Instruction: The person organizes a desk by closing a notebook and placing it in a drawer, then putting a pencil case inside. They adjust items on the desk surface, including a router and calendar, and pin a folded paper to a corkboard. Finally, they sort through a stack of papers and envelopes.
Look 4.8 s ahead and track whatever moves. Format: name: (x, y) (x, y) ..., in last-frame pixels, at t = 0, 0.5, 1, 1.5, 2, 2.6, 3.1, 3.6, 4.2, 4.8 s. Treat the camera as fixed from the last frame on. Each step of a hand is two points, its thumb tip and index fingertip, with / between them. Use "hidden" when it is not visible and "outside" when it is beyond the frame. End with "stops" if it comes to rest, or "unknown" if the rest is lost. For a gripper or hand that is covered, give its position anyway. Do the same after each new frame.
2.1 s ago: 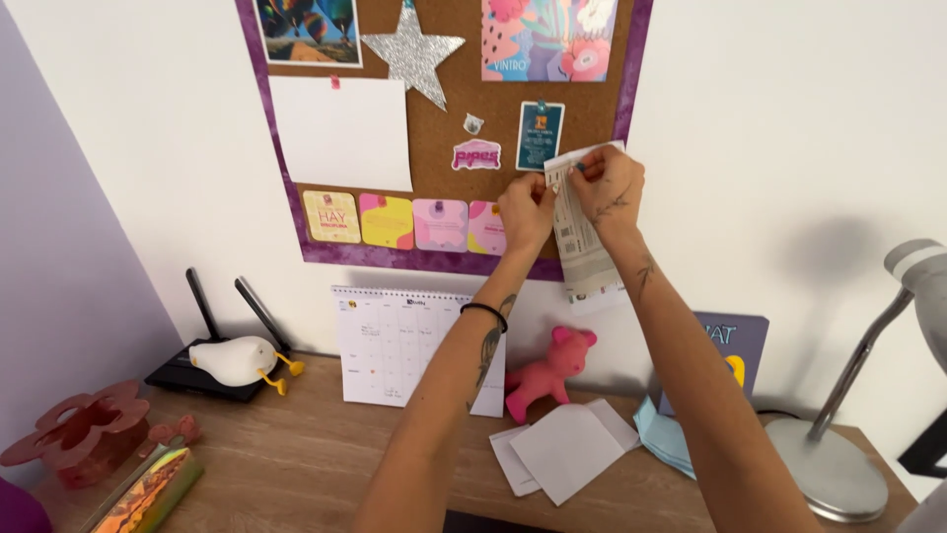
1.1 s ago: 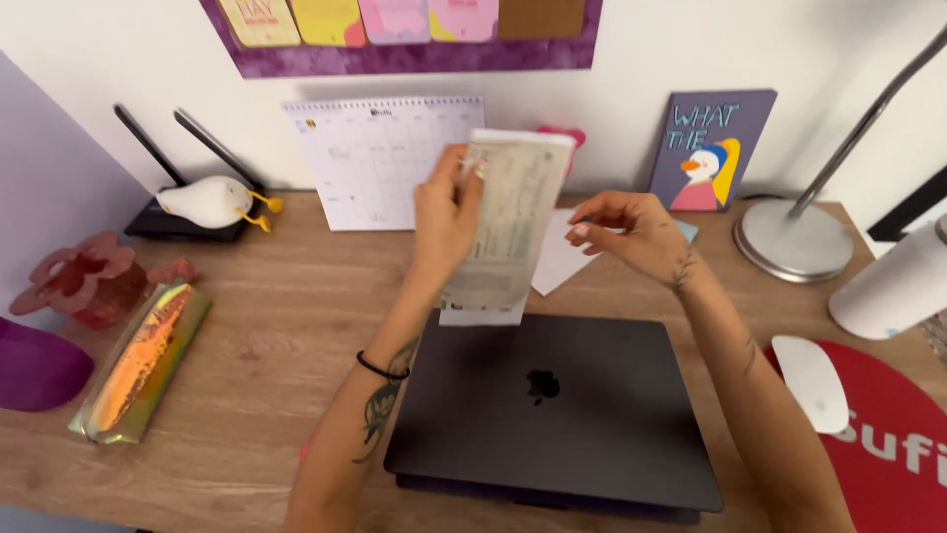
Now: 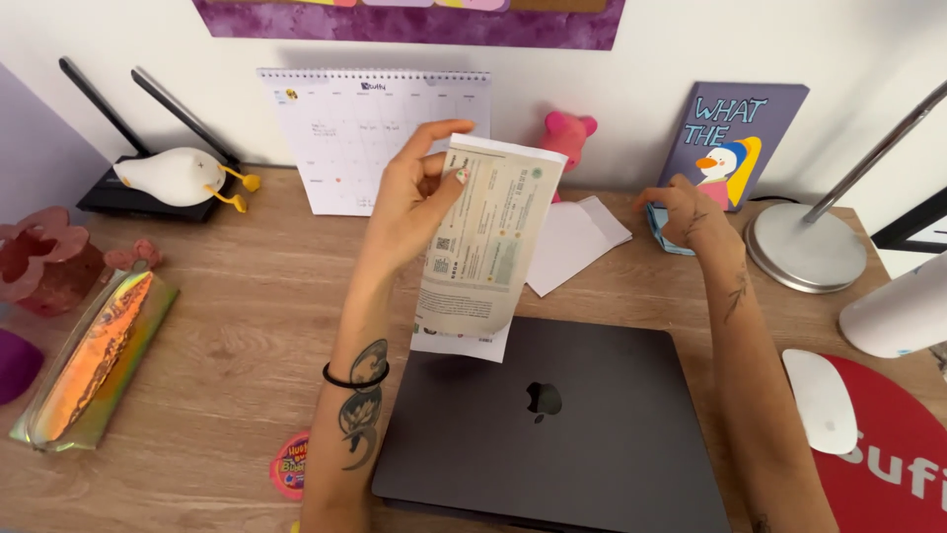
folded beige and white printed bills: (482, 246) (492, 251) (499, 241) (531, 304) (522, 313) (515, 315) (515, 316) (516, 324) (506, 337) (497, 334)
folded light blue paper: (664, 232) (664, 249) (645, 233) (571, 234) (570, 230) (550, 230) (555, 236) (556, 251) (548, 270) (547, 269)
teal pushpin: hidden hidden hidden (651, 209) (643, 205) (639, 237) hidden hidden (578, 242) (589, 229)
left hand: (459, 178)/(472, 129) (465, 176)/(495, 149) (482, 168)/(491, 145) (528, 211)/(539, 169) (522, 207)/(520, 217) (523, 201)/(542, 187) (527, 210)/(545, 189) (531, 213)/(549, 200) (539, 223)/(534, 215) (534, 215)/(542, 225)
right hand: (674, 226)/(642, 215) (657, 220)/(649, 218) (677, 208)/(723, 220) (592, 208)/(613, 228) (591, 207)/(607, 221) (616, 245)/(593, 224) (598, 227)/(580, 223) (602, 219)/(575, 233) (577, 250)/(555, 230) (591, 241)/(591, 228)

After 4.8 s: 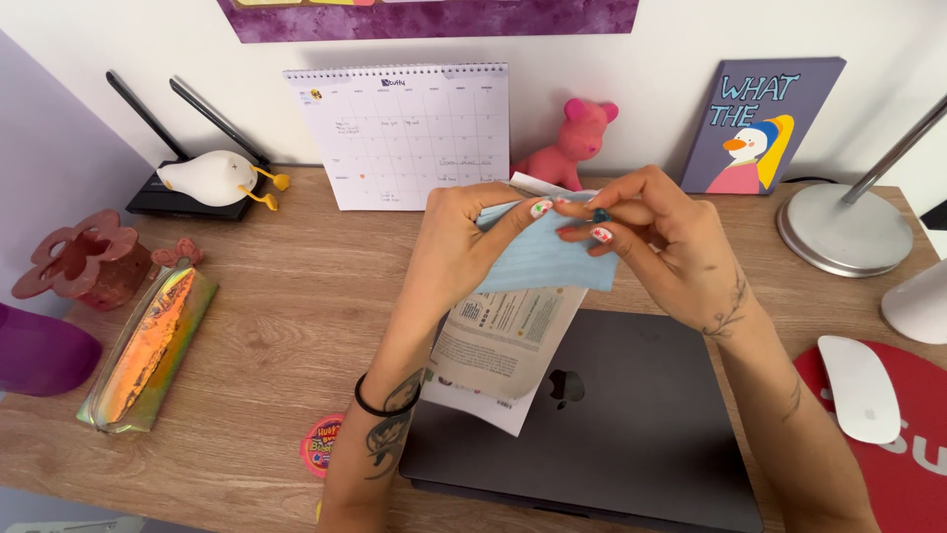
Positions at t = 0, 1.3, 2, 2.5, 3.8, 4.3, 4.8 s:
folded beige and white printed bills: (511, 320) (531, 319) (542, 312) (541, 313) (519, 316) (515, 316) (528, 323)
teal pushpin: (599, 215) (575, 216) (572, 219) (568, 225) (576, 237) stops
left hand: (544, 202)/(554, 212) (541, 196)/(568, 215) (560, 219)/(576, 202) (557, 221)/(576, 201) (539, 236)/(573, 221) (551, 226)/(555, 224) (551, 228)/(555, 229)
right hand: (602, 226)/(602, 214) (579, 215)/(580, 200) (578, 212)/(582, 209) (574, 217)/(574, 217) (578, 235)/(584, 231) (574, 235)/(581, 229) (580, 228)/(585, 228)

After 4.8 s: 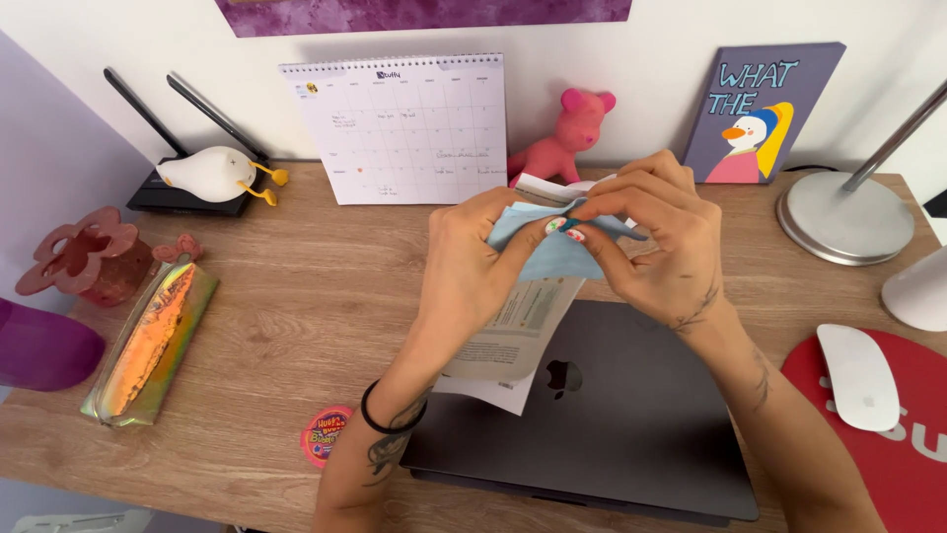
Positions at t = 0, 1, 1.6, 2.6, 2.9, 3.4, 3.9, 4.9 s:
folded beige and white printed bills: (524, 314) (546, 289) (591, 206) (599, 223) (596, 232) (578, 268) (591, 159) outside
folded light blue paper: (552, 247) (555, 249) (579, 243) (565, 279) (562, 278) (535, 288) (555, 177) outside
left hand: (546, 219)/(550, 220) (535, 222)/(558, 196) (563, 239)/(572, 226) (594, 359)/(582, 251) (597, 292)/(590, 255) (563, 258)/(580, 279) (583, 162)/(605, 132) outside
right hand: (574, 218)/(580, 218) (600, 210)/(587, 236) (612, 213)/(633, 245) (617, 232)/(624, 226) (623, 228)/(630, 227) (601, 244)/(600, 234) (635, 130)/(635, 126) outside

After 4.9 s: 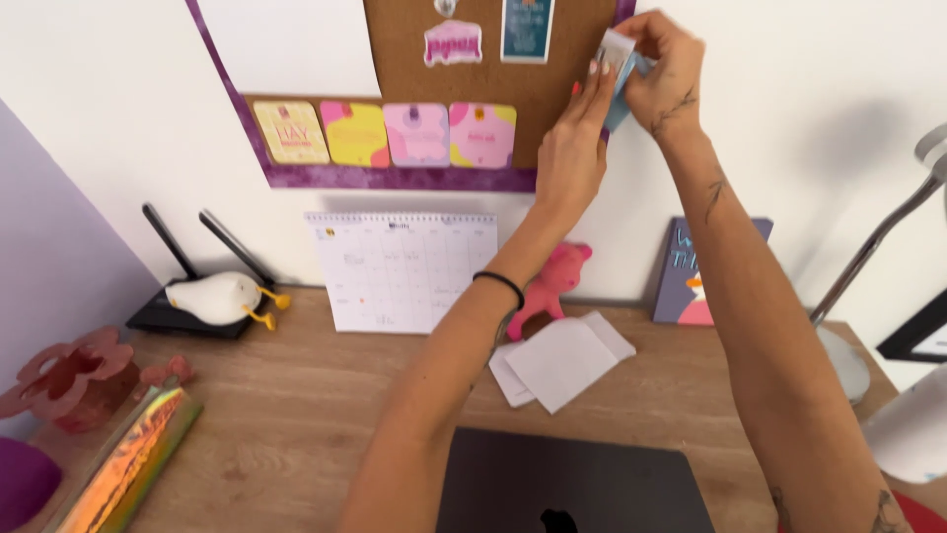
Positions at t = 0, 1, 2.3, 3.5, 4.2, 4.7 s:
folded beige and white printed bills: (611, 59) (537, 86) (544, 120) (547, 140) (577, 133) (576, 137)
folded light blue paper: (624, 92) (566, 97) (570, 88) (554, 72) (567, 68) (590, 61)
teal pushpin: hidden hidden (624, 48) (586, 53) stops
left hand: (584, 142)/(609, 65) (575, 137)/(597, 73) (573, 134)/(590, 63) (546, 126)/(537, 57) (542, 137)/(520, 77) (528, 195)/(502, 144)
right hand: (630, 59)/(615, 37) (607, 50)/(593, 45) (612, 49)/(593, 38) (591, 52)/(590, 32) (587, 53)/(591, 32) (612, 71)/(634, 34)

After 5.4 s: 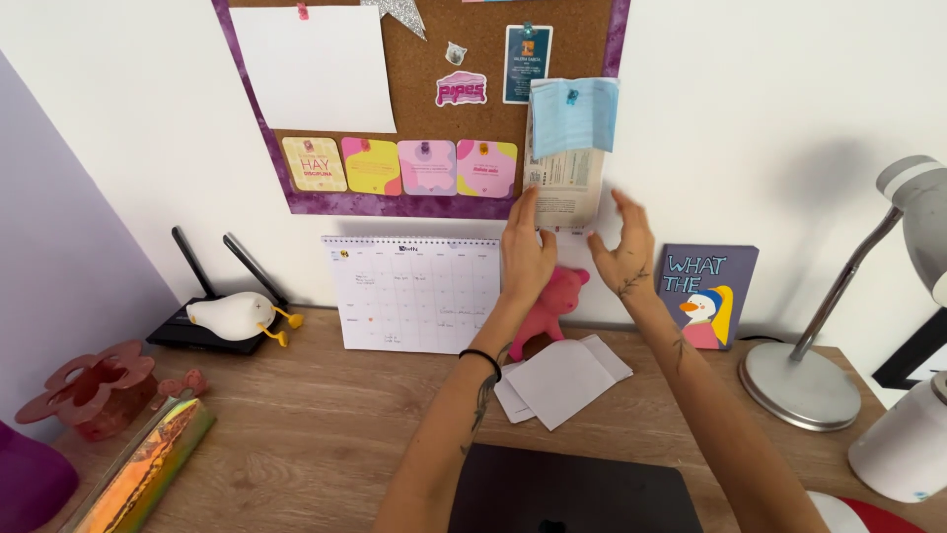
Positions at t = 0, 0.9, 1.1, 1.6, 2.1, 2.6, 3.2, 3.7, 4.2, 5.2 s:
short folded white paper with blue print: (559, 382) (559, 382) (559, 382) (559, 382) (559, 382) (559, 382) (559, 382) (563, 382) (560, 377) (617, 384)
long folded white printed bills: (511, 398) (511, 398) (511, 398) (511, 398) (511, 398) (511, 398) (511, 398) (512, 397) (522, 415) (573, 384)
left hand: (541, 234)/(537, 185) (574, 199)/(591, 147) (573, 198)/(588, 147) (567, 203)/(576, 148) (560, 211)/(563, 146) (533, 279)/(538, 221) (532, 415)/(536, 377) (499, 385)/(503, 353) (500, 388)/(506, 380) (528, 404)/(533, 372)
right hand: (592, 233)/(610, 191) (578, 102)/(588, 105) (569, 101)/(579, 103) (569, 100)/(576, 99) (592, 107)/(608, 102) (595, 247)/(607, 220) (612, 422)/(606, 394) (617, 380)/(610, 353) (602, 389)/(603, 375) (624, 394)/(612, 384)

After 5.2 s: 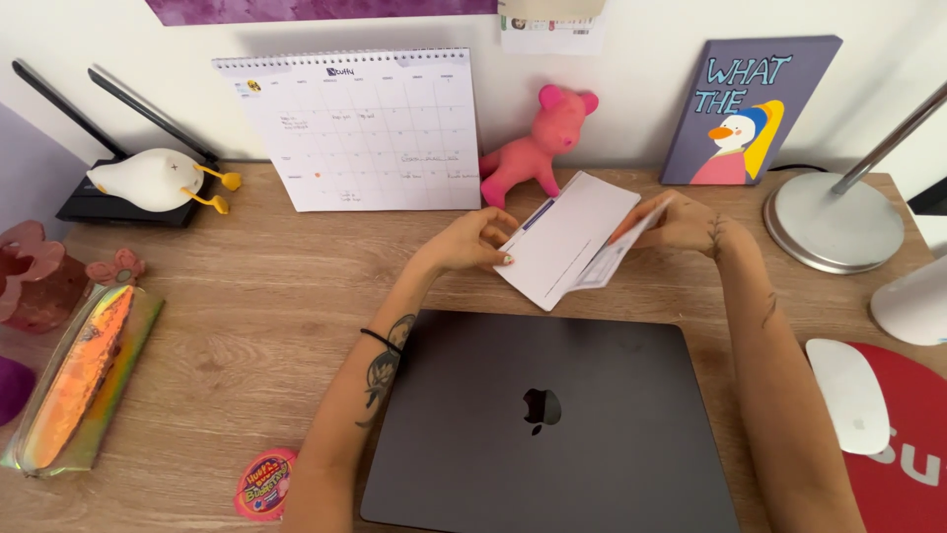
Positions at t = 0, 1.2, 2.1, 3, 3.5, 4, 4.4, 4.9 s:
short folded white paper with blue print: (618, 247) (543, 267) (561, 302) (561, 302) (561, 302) (561, 302) hidden hidden
long folded white printed bills: (564, 237) (515, 190) (530, 204) (551, 271) (555, 281) (556, 247) (554, 276) (552, 285)
left hand: (511, 263)/(518, 225) (430, 175)/(448, 159) (449, 179)/(468, 167) (479, 277)/(516, 235) (494, 278)/(519, 232) (509, 252)/(521, 246) (503, 275)/(513, 269) (509, 264)/(510, 250)
right hand: (622, 247)/(610, 236) (610, 255)/(593, 258) (624, 177)/(613, 166) (573, 239)/(566, 230) (585, 267)/(577, 251) (581, 220)/(574, 209) (587, 260)/(572, 236) (599, 280)/(589, 278)

